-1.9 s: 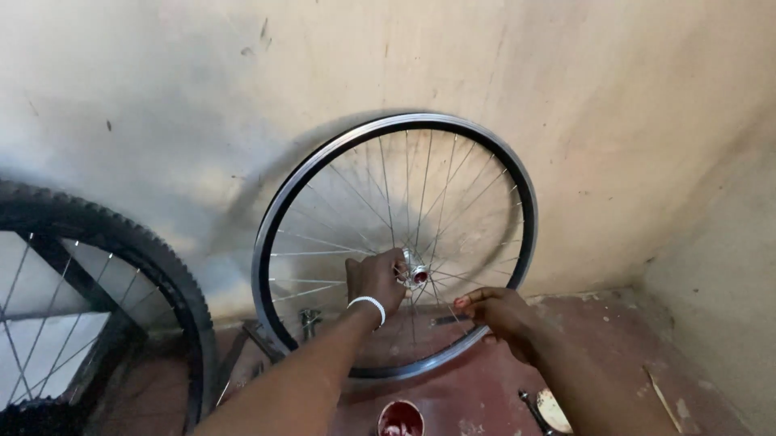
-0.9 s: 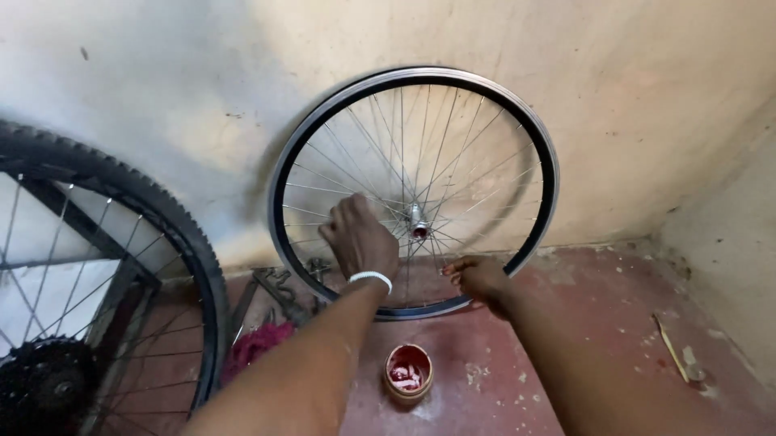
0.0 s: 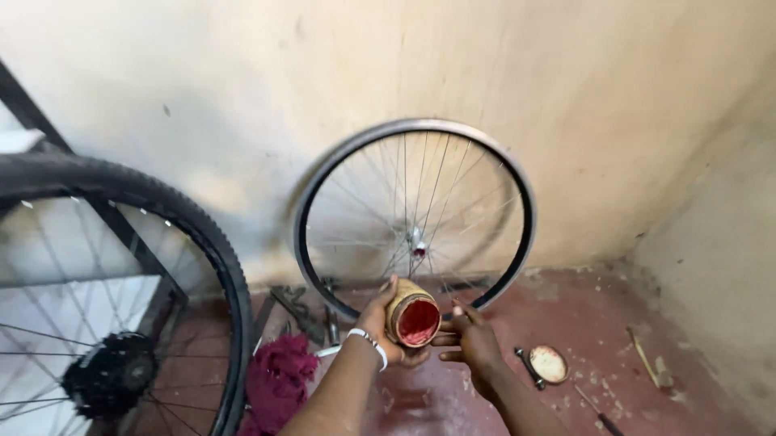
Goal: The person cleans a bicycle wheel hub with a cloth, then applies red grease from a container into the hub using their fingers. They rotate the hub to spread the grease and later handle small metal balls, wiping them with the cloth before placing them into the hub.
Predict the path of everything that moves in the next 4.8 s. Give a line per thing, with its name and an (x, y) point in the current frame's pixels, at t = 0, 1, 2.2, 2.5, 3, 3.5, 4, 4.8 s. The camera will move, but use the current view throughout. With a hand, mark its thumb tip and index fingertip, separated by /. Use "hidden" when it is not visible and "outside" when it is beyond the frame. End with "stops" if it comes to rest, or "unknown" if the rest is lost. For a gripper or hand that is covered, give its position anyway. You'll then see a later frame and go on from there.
jar of red grease: (411, 315) (382, 190) (391, 149) (375, 138) (367, 167) (376, 185) (380, 195) (379, 184)
left hand: (391, 275)/(418, 304) (370, 142)/(397, 182) (383, 123)/(394, 141) (360, 116)/(360, 133) (352, 127)/(377, 173) (360, 140)/(372, 169) (365, 149)/(385, 180) (377, 140)/(384, 178)
right hand: (460, 313)/(452, 303) (435, 283)/(407, 226) (453, 211)/(417, 208) (477, 225)/(442, 225) (437, 246)/(419, 204) (435, 262)/(417, 201) (422, 285)/(414, 211) (438, 243)/(416, 224)

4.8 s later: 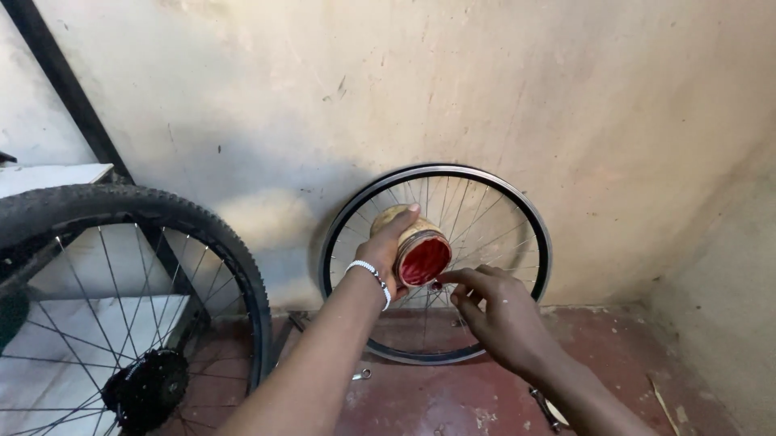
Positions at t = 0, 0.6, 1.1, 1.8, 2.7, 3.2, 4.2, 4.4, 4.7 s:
jar of red grease: (415, 249) (433, 262) (430, 295) (444, 418) (442, 396) stops
round cream jar lid: (557, 412) (557, 412) (557, 412) (563, 412) (533, 378) (484, 321) (474, 281) (475, 274) (472, 266)
small metal bearing balls: hidden hidden hidden hidden hidden (472, 342) (474, 308) (472, 300) (463, 293)
left hand: (410, 207)/(411, 236) (438, 225)/(429, 246) (444, 243)/(405, 276) (435, 379)/(443, 401) (412, 353)/(405, 365) (481, 273)/(458, 314) (448, 277)/(471, 263) (447, 273)/(472, 258) (446, 266)/(472, 250)
right hand: (462, 301)/(442, 282) (455, 325)/(441, 299) (476, 331)/(471, 312) (577, 418)/(594, 406) (555, 387)/(572, 378) (509, 321)/(507, 295) (495, 275)/(495, 247) (498, 269)/(499, 239) (497, 267)/(498, 234)

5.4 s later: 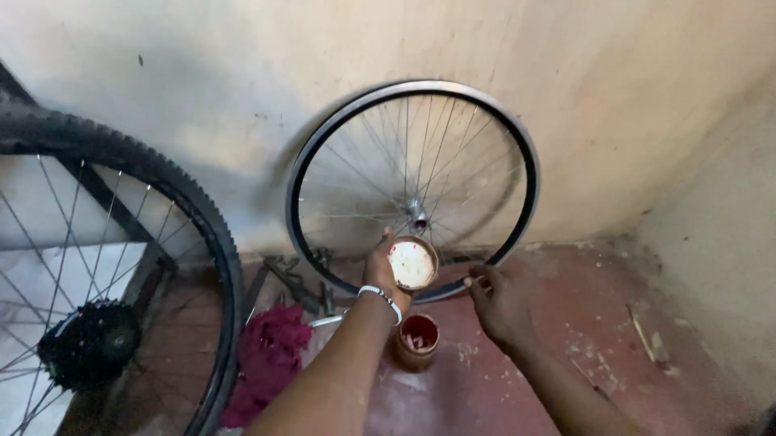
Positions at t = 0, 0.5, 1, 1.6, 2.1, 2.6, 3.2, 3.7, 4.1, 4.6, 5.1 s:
jar of red grease: (417, 342) (420, 339) (454, 326) (449, 320) (464, 319) stops
round cream jar lid: (411, 263) (403, 289) (391, 282) (389, 297) (382, 313) (392, 300) (445, 212) (443, 199) (446, 197) (424, 182) (420, 181)
maroon cloth: (269, 361) (269, 361) (269, 361) (269, 361) (269, 361) (290, 308) (324, 198) (412, 289) (421, 266) (439, 266) (424, 260)
small metal bearing balls: (412, 286) (399, 309) (388, 303) (386, 319) (380, 332) (392, 320) (441, 247) (438, 232) (442, 228) hidden hidden
left hand: (386, 229)/(407, 241) (381, 259)/(400, 268) (368, 255)/(388, 261) (365, 270)/(381, 276) (324, 312)/(310, 328) (293, 275)/(285, 287) (328, 208)/(310, 148) (386, 185)/(414, 192) (400, 218)/(429, 212) (390, 201)/(409, 184) (387, 185)/(409, 176)
right hand: (466, 285)/(469, 276) (432, 356)/(429, 340) (457, 345)/(455, 340) (438, 306)/(435, 320) (401, 299)/(390, 309) (412, 283)/(405, 299) (477, 172)/(459, 211) (478, 161)/(460, 195) (470, 194)/(477, 187) (468, 199)/(451, 174) (469, 202)/(443, 167)

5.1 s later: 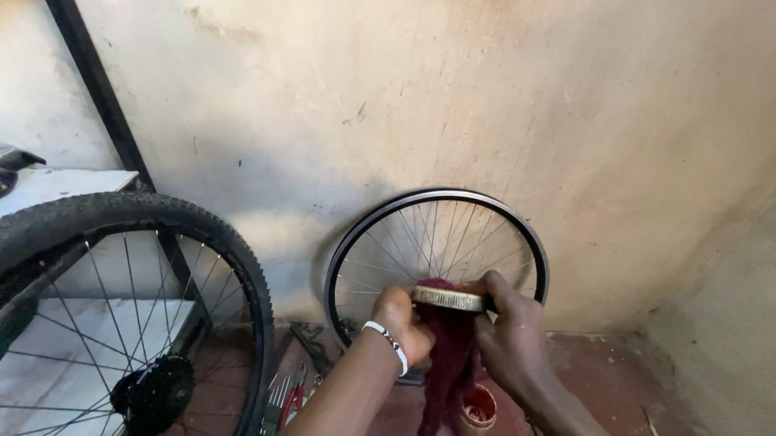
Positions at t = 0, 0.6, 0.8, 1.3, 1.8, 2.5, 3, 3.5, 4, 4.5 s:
round cream jar lid: (450, 297) (468, 281) (474, 278) (513, 351) hidden hidden hidden hidden hidden hidden
maroon cloth: (450, 357) (447, 341) (450, 342) (448, 345) (460, 361) (451, 364) (450, 379) (462, 359) (453, 357) (453, 352)
small metal bearing balls: hidden (444, 304) (444, 306) (444, 309) (454, 320) (445, 326) (448, 330) (446, 326) (443, 321) (441, 316)
left hand: (420, 289)/(437, 283) (426, 293)/(444, 286) (426, 293)/(445, 287) (427, 297)/(444, 293) (445, 303)/(457, 299) (443, 303)/(452, 309) (447, 315)/(455, 313) (423, 320)/(429, 319) (441, 307)/(441, 309) (443, 301)/(440, 303)
right hand: (484, 316)/(466, 289) (482, 294)/(488, 293) (486, 294)/(494, 291) (529, 356)/(519, 347) (524, 334)/(508, 355) (461, 325)/(456, 316) (459, 327)/(452, 322) (455, 314)/(455, 303) (463, 303)/(457, 293) (465, 331)/(459, 324)

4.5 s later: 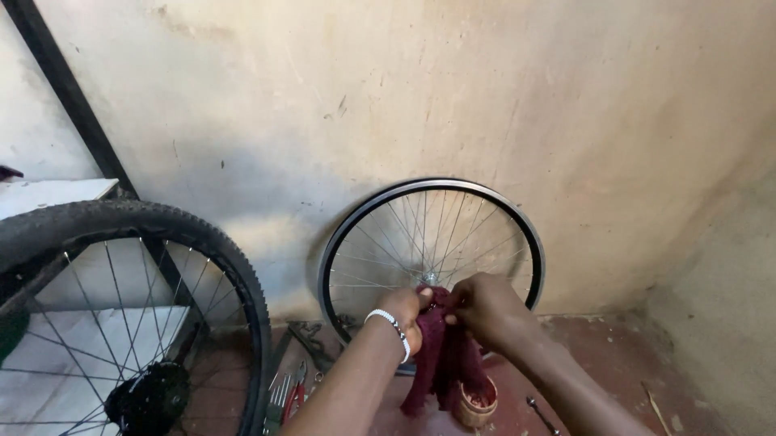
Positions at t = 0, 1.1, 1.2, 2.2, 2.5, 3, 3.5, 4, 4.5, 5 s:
left hand: (434, 294)/(432, 296) (421, 294)/(430, 286) (418, 296)/(430, 286) (424, 275)/(426, 280) (429, 277)/(430, 286) (421, 295)/(433, 285) (425, 277)/(432, 289) (421, 274)/(437, 282) (417, 302)/(426, 293) (416, 305)/(428, 302)
right hand: (457, 323)/(451, 316) (442, 305)/(441, 295) (445, 303)/(440, 293) (443, 306)/(438, 293) (453, 305)/(441, 292) (451, 313)/(440, 304) (454, 315)/(447, 305) (458, 293)/(462, 286) (444, 321)/(459, 314) (450, 316)/(456, 322)

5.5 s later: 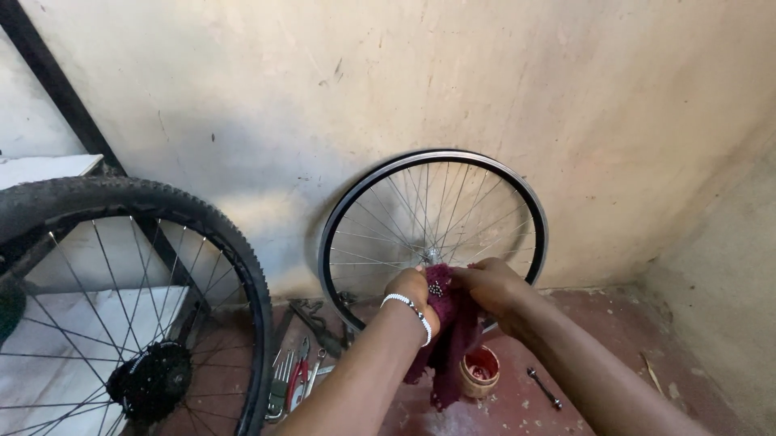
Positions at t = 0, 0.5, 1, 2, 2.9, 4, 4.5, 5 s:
maroon cloth: (447, 327) (450, 326) (449, 326) (450, 313) (452, 292) (581, 353) (555, 375) (555, 375)
small metal bearing balls: (435, 289) (435, 288) (440, 292) (431, 283) (420, 285) (423, 262) (439, 262) (440, 261)
left hand: (418, 277)/(430, 267) (425, 271)/(434, 266) (435, 279)/(440, 271) (416, 254)/(430, 259) (400, 246)/(421, 242) (431, 249)/(447, 211) (452, 248)/(466, 213) (452, 231)/(462, 205)
right hand: (447, 274)/(453, 285) (446, 281)/(448, 288) (463, 282)/(448, 281) (441, 271)/(445, 273) (448, 248)/(446, 248) (605, 254)/(622, 267) (511, 231)/(508, 235) (497, 219)/(491, 229)

